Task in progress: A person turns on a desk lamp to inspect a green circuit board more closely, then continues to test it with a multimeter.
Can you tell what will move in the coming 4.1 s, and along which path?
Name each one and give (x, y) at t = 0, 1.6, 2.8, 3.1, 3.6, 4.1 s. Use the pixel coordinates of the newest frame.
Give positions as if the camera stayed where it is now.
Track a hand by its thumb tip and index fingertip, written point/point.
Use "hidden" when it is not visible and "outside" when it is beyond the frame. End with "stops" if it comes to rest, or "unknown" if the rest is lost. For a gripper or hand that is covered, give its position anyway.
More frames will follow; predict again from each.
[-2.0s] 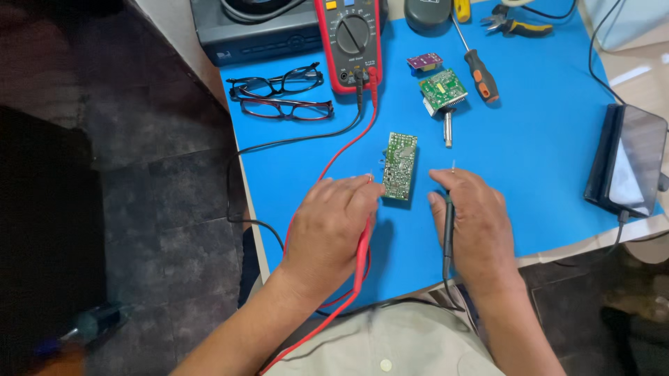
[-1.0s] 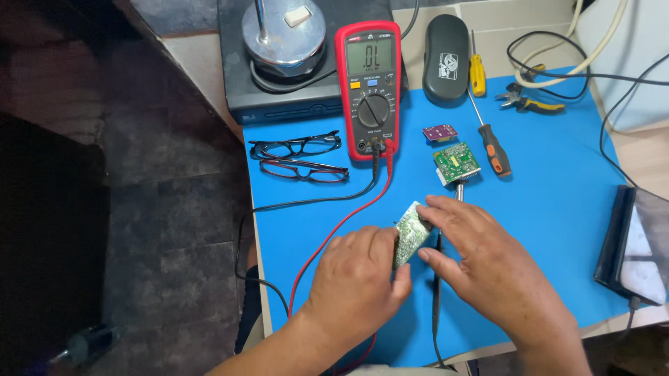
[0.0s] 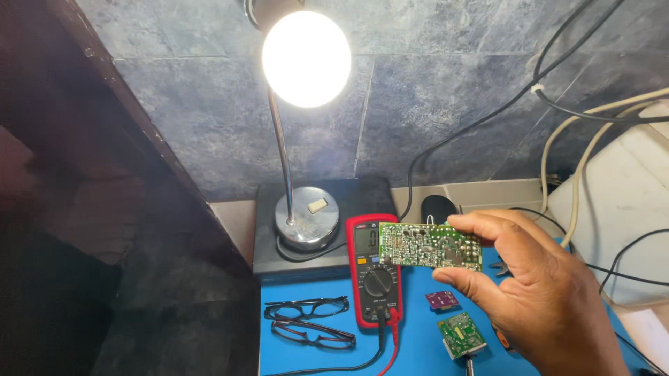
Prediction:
long green circuit board: (430, 245) (453, 246) (424, 207) (384, 180) (352, 165) (345, 162)
left hand: (353, 373)/(374, 328) (384, 330)/(427, 327) (400, 228)/(387, 176) (369, 209)/(343, 167) (340, 197)/(309, 159) (334, 194)/(302, 157)
right hand: (444, 279)/(457, 226) (460, 276)/(485, 224) (439, 235)/(467, 179) (437, 239)/(467, 178) (435, 246)/(458, 184) (435, 247)/(459, 184)

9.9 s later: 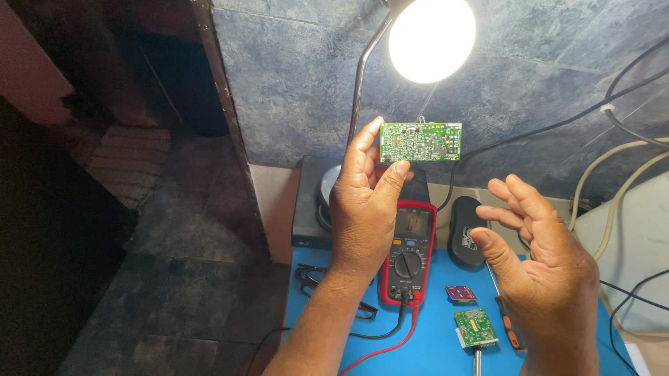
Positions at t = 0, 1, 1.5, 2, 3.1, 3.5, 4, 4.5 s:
long green circuit board: (420, 142) (422, 143) (423, 146) (506, 192) outside stops
left hand: (402, 167)/(380, 120) (405, 167)/(382, 122) (405, 169)/(384, 123) (484, 209)/(466, 155) outside outside outside outside
right hand: (478, 230)/(510, 177) (475, 230)/(509, 177) (474, 231)/(508, 177) (530, 231)/(578, 182) outside outside outside outside

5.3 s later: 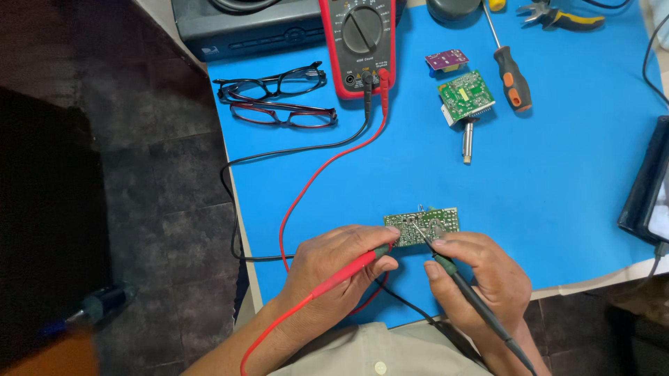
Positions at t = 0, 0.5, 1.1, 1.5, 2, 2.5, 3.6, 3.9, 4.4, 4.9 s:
red multimeter probe: (358, 264) (355, 262) (354, 259) (357, 252) (365, 234) (368, 223) (373, 220) (379, 225) (377, 223) (374, 220)
black multimeter probe: (463, 286) (466, 295) (472, 290) (473, 285) stops
left hand: (396, 265)/(395, 237) (395, 261)/(395, 234) (396, 260)/(395, 233) (397, 256)/(397, 233) (407, 244)/(399, 228) (411, 238)/(398, 230) (413, 236)/(399, 221) (417, 236)/(399, 231) (417, 236)/(400, 228) (412, 234)/(398, 222)

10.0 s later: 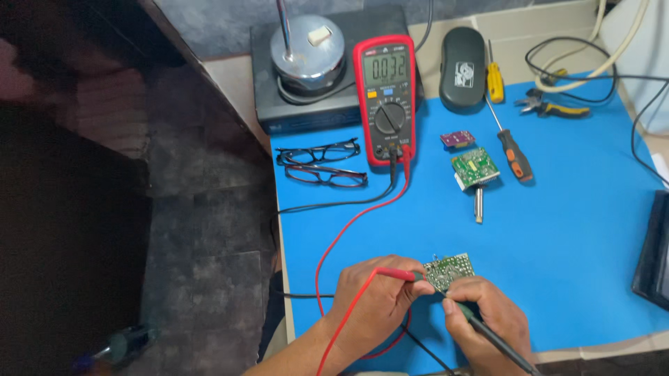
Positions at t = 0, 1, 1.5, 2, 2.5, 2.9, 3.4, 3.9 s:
left hand: (432, 285)/(421, 274) (375, 254)/(400, 240) (383, 178)/(388, 161) (378, 132)/(374, 115) (369, 89)/(350, 75) (375, 93)/(351, 76) stops

